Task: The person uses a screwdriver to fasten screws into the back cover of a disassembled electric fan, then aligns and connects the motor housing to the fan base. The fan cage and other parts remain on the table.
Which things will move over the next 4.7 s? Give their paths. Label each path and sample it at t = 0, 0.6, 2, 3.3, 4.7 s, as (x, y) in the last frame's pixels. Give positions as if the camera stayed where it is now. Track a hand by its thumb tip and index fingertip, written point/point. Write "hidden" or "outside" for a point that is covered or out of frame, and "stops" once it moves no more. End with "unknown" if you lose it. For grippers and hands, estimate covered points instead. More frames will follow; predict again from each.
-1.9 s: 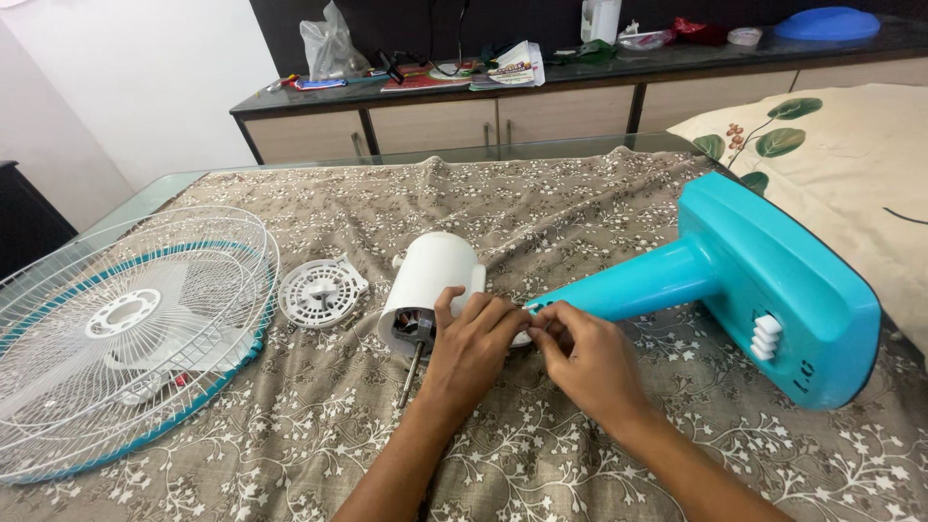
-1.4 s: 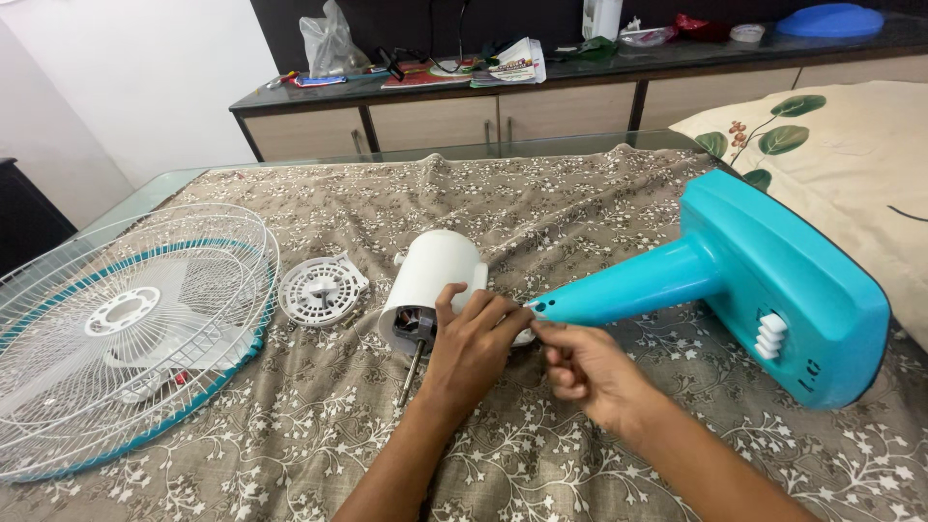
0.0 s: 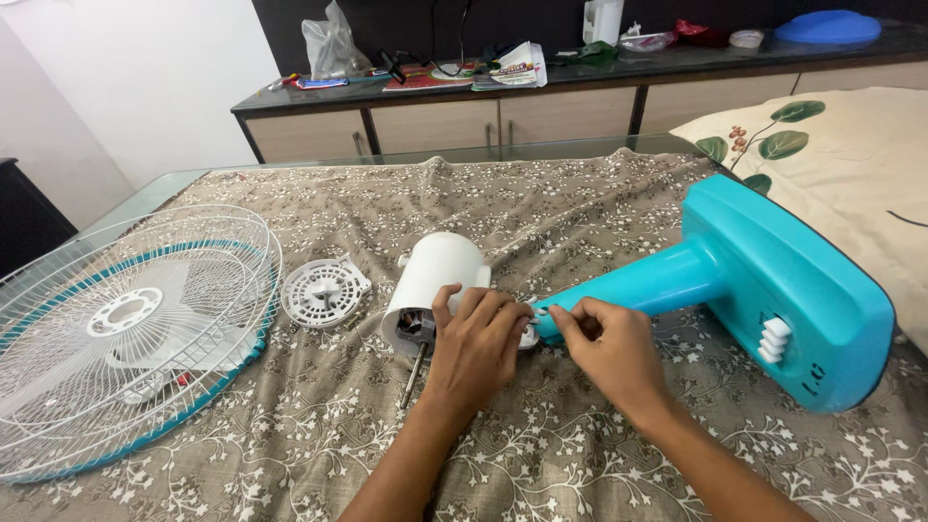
left hand: (519, 324)/(525, 316) (515, 324)/(523, 290) (516, 323)/(522, 318) (520, 313)/(517, 305) (521, 320)/(522, 312)
right hand: (552, 315)/(569, 333) (545, 332)/(551, 310) (538, 321)/(536, 326) (535, 339)/(535, 325) (532, 331)/(536, 321)

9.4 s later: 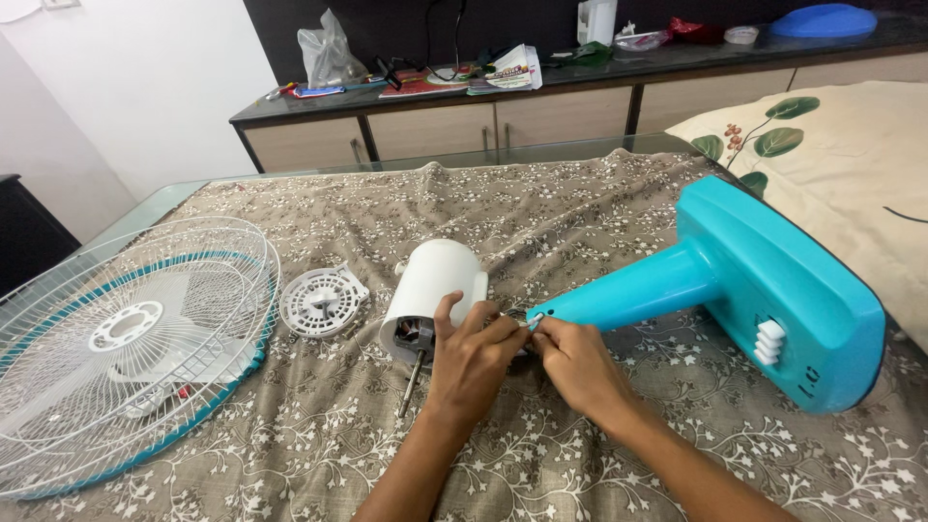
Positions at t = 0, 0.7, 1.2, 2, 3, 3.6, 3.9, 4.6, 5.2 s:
right hand: (537, 334)/(537, 340) (541, 341)/(536, 329) (546, 331)/(540, 317) (538, 340)/(535, 325) (546, 337)/(541, 323) (536, 331)/(541, 326) (543, 330)/(539, 320) (541, 339)/(540, 335) (540, 339)/(539, 324)

